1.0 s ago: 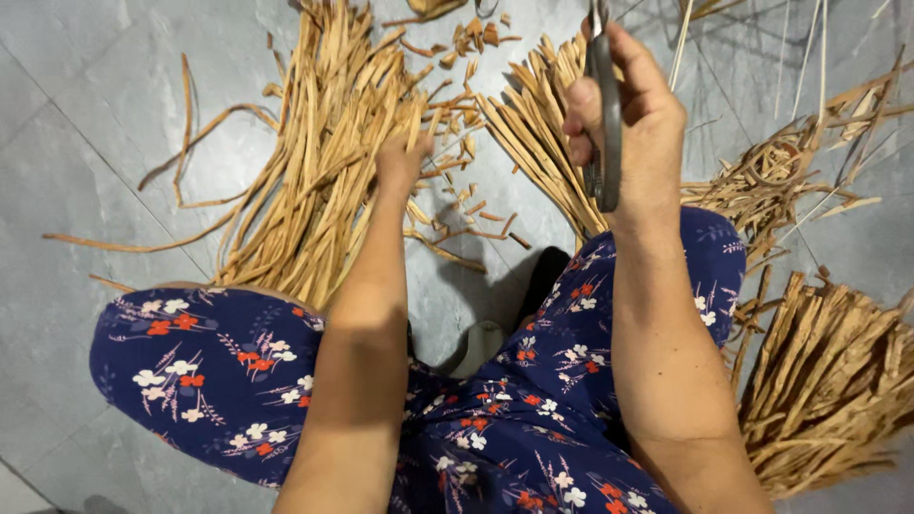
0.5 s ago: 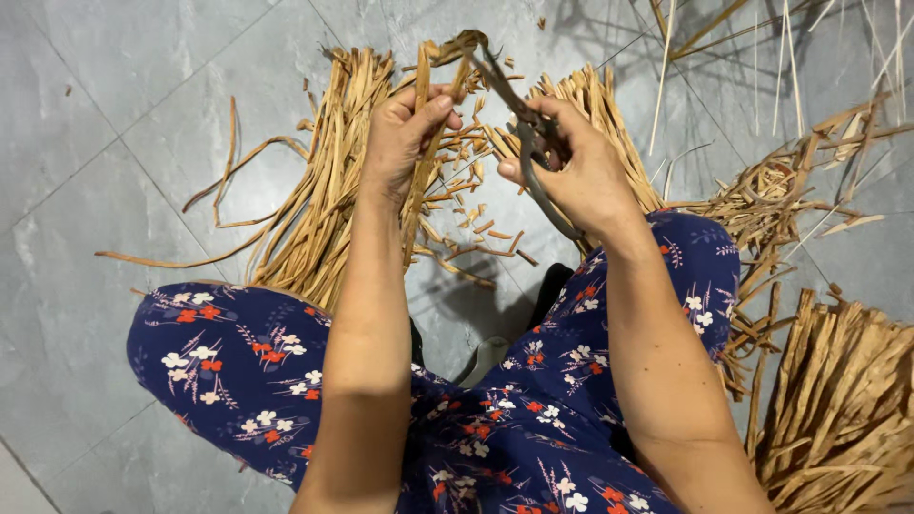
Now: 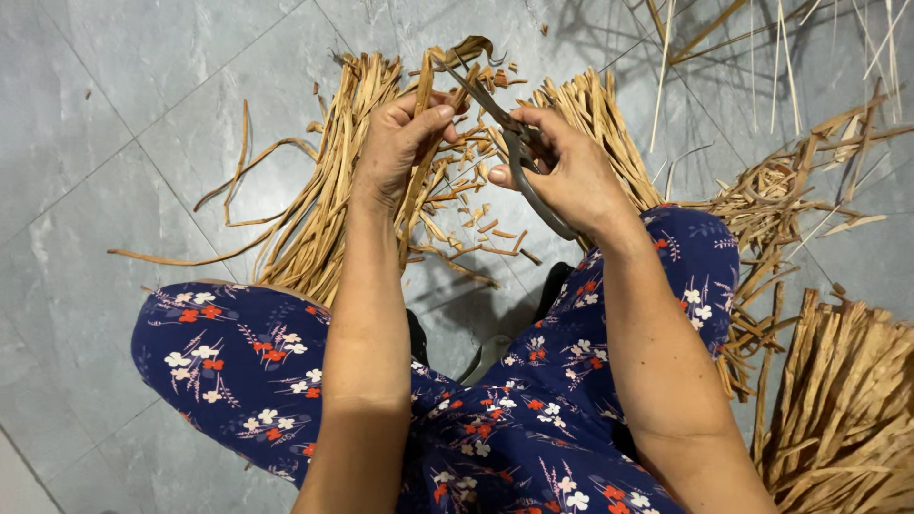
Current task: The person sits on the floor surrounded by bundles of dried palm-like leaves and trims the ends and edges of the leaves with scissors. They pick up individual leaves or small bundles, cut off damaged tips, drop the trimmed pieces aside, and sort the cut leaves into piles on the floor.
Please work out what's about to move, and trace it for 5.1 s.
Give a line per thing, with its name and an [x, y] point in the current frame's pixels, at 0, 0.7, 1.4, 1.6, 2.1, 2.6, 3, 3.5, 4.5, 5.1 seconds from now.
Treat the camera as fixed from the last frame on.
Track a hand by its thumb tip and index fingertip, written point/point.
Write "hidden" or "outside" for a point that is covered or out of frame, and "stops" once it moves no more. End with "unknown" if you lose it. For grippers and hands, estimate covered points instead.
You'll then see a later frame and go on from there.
dark metal scissors: [514, 136] [550, 115] [555, 97] [540, 115] [515, 138] [507, 137] [524, 111] [525, 104] [507, 127] [548, 119]
small bunch of dried leaves: [426, 126] [407, 166] [420, 141] [424, 108] [429, 111] [420, 115] [417, 144] [403, 182] [424, 125] [405, 140]
left hand: [449, 110]/[456, 107] [419, 169]/[401, 174] [444, 138]/[433, 136] [448, 105]/[441, 97] [457, 111]/[450, 98] [448, 114]/[442, 105] [436, 144]/[418, 147] [412, 187]/[390, 181] [446, 120]/[442, 114] [416, 143]/[414, 142]
right hand: [491, 179]/[514, 121] [517, 132]/[551, 79] [520, 124]/[555, 68] [511, 148]/[545, 95] [491, 170]/[517, 128] [485, 158]/[502, 127] [498, 126]/[525, 93] [500, 119]/[526, 84] [480, 164]/[517, 107] [505, 142]/[550, 87]

